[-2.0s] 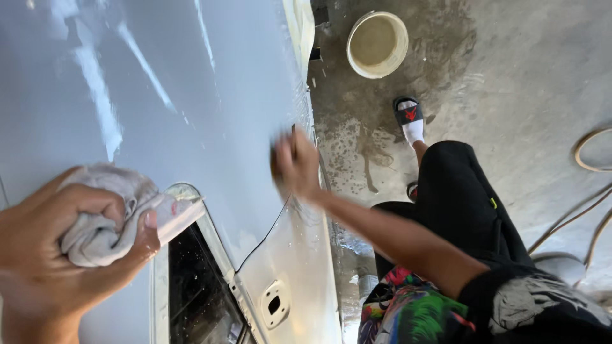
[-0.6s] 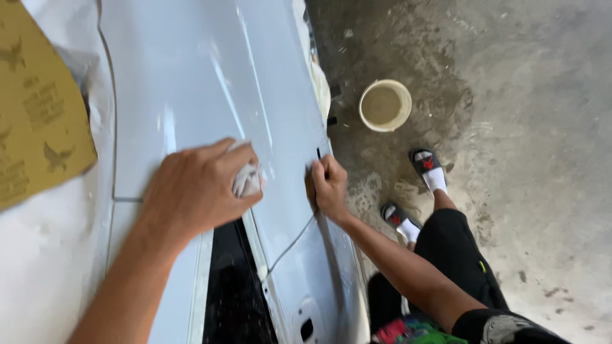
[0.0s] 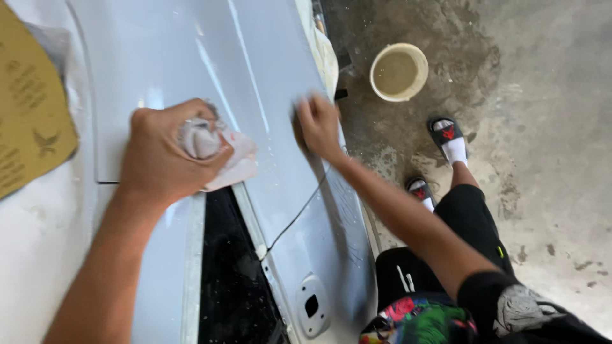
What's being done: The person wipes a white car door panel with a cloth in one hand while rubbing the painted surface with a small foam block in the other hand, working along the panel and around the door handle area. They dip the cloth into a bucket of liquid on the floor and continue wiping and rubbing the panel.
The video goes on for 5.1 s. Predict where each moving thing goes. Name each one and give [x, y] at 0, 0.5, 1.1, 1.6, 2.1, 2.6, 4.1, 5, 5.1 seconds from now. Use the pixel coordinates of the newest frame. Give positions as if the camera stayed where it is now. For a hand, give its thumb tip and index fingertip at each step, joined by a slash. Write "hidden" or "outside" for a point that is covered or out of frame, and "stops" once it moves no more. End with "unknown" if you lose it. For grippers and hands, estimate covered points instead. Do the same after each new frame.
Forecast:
crumpled white cloth: [212, 147] [230, 152] [226, 153] [229, 152] [229, 152] [232, 151] [238, 148] [219, 146] [216, 144]
black foam block wrapped in yellow sandpaper: [299, 129] [283, 70] [286, 104] [296, 157] [301, 186] [305, 204] [277, 150] [273, 144] [247, 57]
left hand: [229, 144]/[215, 133] [241, 154]/[228, 139] [245, 155]/[230, 139] [242, 155]/[229, 137] [246, 157]/[231, 142] [249, 157]/[232, 144] [257, 159]/[239, 140] [240, 142]/[221, 130] [238, 141]/[220, 128]
right hand: [301, 98]/[311, 115] [290, 55]/[300, 76] [295, 89]/[306, 103] [298, 119]/[308, 134] [296, 130]/[306, 143] [296, 150]/[301, 156] [272, 114]/[287, 122] [270, 110]/[284, 121] [257, 60]/[273, 71]

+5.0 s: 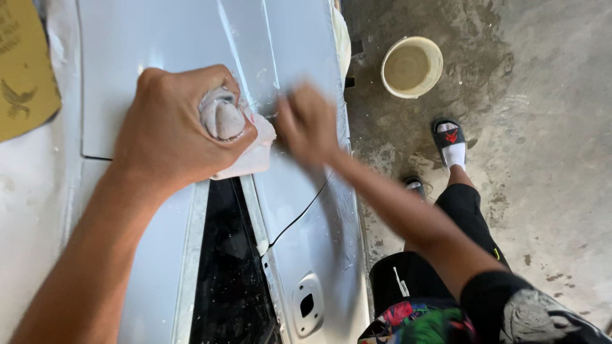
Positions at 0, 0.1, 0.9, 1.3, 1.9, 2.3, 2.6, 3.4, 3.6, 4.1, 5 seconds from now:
crumpled white cloth: [229, 126] [227, 124] [235, 114] [233, 116] [231, 122] [232, 124] [233, 128] [232, 127] [233, 130] [235, 129] [233, 123]
black foam block wrapped in yellow sandpaper: [282, 129] [264, 26] [289, 129] [280, 143] [276, 17] [286, 31] [319, 185] [306, 102] [309, 148] [305, 117] [307, 113]
left hand: [253, 125]/[233, 108] [252, 123]/[232, 106] [258, 117]/[238, 95] [256, 124]/[238, 101] [255, 130]/[240, 104] [253, 130]/[238, 109] [256, 135]/[239, 113] [260, 136]/[241, 115] [256, 138]/[241, 117] [257, 140]/[241, 116] [263, 135]/[243, 110]
right hand: [283, 90]/[296, 105] [275, 31]/[290, 47] [296, 88]/[306, 104] [284, 122]/[295, 128] [290, 20]/[299, 41] [297, 8]/[304, 30] [318, 114]/[325, 128] [316, 82]/[321, 88] [314, 104]/[323, 119] [314, 83]/[324, 100] [315, 80]/[325, 96]

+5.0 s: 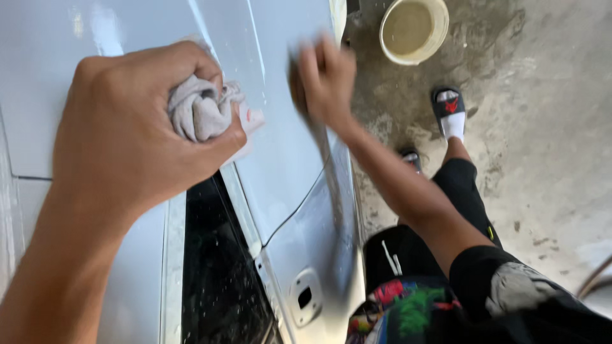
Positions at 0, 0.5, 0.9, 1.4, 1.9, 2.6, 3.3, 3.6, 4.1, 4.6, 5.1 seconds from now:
crumpled white cloth: [207, 111] [205, 110] [192, 119] [177, 117] [172, 109] [203, 120] [204, 126] [210, 126] [215, 113] [208, 119] [206, 118]
black foam block wrapped in yellow sandpaper: [297, 86] [284, 15] [298, 78] [282, 12] [292, 76] [306, 162] [301, 127] [299, 115] [290, 62] [285, 16] outside
left hand: [244, 124]/[217, 95] [240, 117]/[214, 91] [232, 123]/[204, 99] [208, 114]/[176, 107] [210, 95]/[177, 96] [231, 124]/[210, 100] [242, 135]/[216, 103] [239, 132]/[218, 109] [241, 125]/[219, 99] stops
right hand: [306, 46]/[317, 66] [300, 19]/[308, 38] [309, 42]/[316, 60] [300, 49]/[309, 66] [301, 0]/[305, 18] [306, 90]/[313, 95] outside [304, 57]/[316, 77] [298, 24]/[302, 42] outside/[304, 20] outside/[309, 3]

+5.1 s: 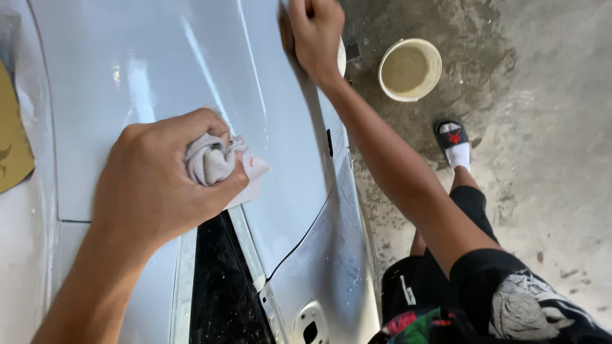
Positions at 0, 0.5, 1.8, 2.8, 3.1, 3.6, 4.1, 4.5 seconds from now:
crumpled white cloth: [218, 163] [210, 168] [225, 156] [232, 151] [232, 153] [235, 151] [238, 152] [237, 157]
black foam block wrapped in yellow sandpaper: [287, 33] [296, 51] [304, 49] [294, 55] [288, 74] [276, 20] [288, 12] [288, 9]
left hand: [245, 167]/[227, 147] [235, 170]/[219, 149] [251, 165]/[230, 143] [264, 165]/[242, 141] [261, 164]/[238, 146] [264, 166]/[241, 140] [263, 164]/[243, 147] [264, 170]/[245, 145]
right hand: [302, 37]/[310, 59] [311, 52]/[318, 71] [319, 52]/[320, 75] [307, 53]/[313, 68] [297, 47]/[309, 69] [289, 30]/[297, 45] [297, 9]/[307, 30] [299, 20]/[305, 42]

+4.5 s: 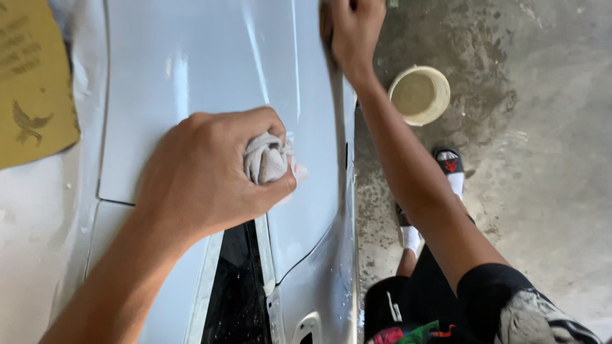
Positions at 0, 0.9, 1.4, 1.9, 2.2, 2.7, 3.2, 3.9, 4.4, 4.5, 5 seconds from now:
crumpled white cloth: [269, 160] [263, 164] [259, 164] [254, 169] [254, 167] [254, 169] [249, 172] [254, 171] [257, 170] stops
black foam block wrapped in yellow sandpaper: [326, 22] [335, 34] [337, 58] [338, 128] [338, 96] [342, 62] [339, 57] [342, 194] [340, 182] [342, 90] [343, 56]
left hand: [293, 175]/[278, 148] [287, 178]/[267, 155] [284, 175]/[271, 151] [278, 178]/[265, 157] [278, 178]/[262, 153] [279, 179]/[264, 155] [279, 185]/[267, 159] [276, 180]/[263, 158] [283, 184]/[270, 156] stops
right hand: [336, 34]/[336, 56] [348, 44]/[349, 67] [353, 61]/[347, 80] [348, 112]/[348, 111] [348, 80]/[347, 99] [353, 71]/[356, 93] [354, 50]/[354, 74] [350, 147]/[350, 157] [350, 132]/[346, 141] [354, 76]/[352, 95] [354, 57]/[354, 79]

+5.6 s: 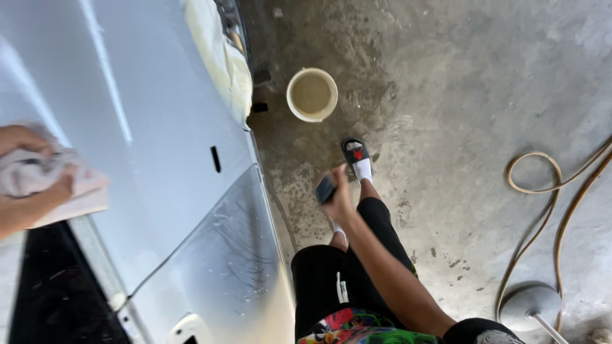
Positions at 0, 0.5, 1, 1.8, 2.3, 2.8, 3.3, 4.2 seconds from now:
crumpled white cloth: [46, 182] [314, 92] [315, 103] [38, 209] [99, 191] [98, 190] [93, 162] [180, 79]
black foam block wrapped in yellow sandpaper: [326, 189] [374, 166] [395, 166] [199, 190] [212, 190] [221, 200] [240, 138] [515, 238]
left hand: [104, 183]/[84, 162] [325, 102]/[317, 79] [322, 104]/[319, 87] [63, 240]/[22, 183] [87, 223]/[59, 173] [87, 238]/[61, 175] [98, 199]/[46, 145] [224, 83]/[208, 62]
right hand: [338, 163]/[322, 172] [395, 145]/[379, 149] [410, 146]/[396, 153] [187, 175]/[201, 164] [207, 140]/[204, 134] [216, 154]/[214, 149] [262, 109]/[250, 117] [569, 225]/[530, 233]

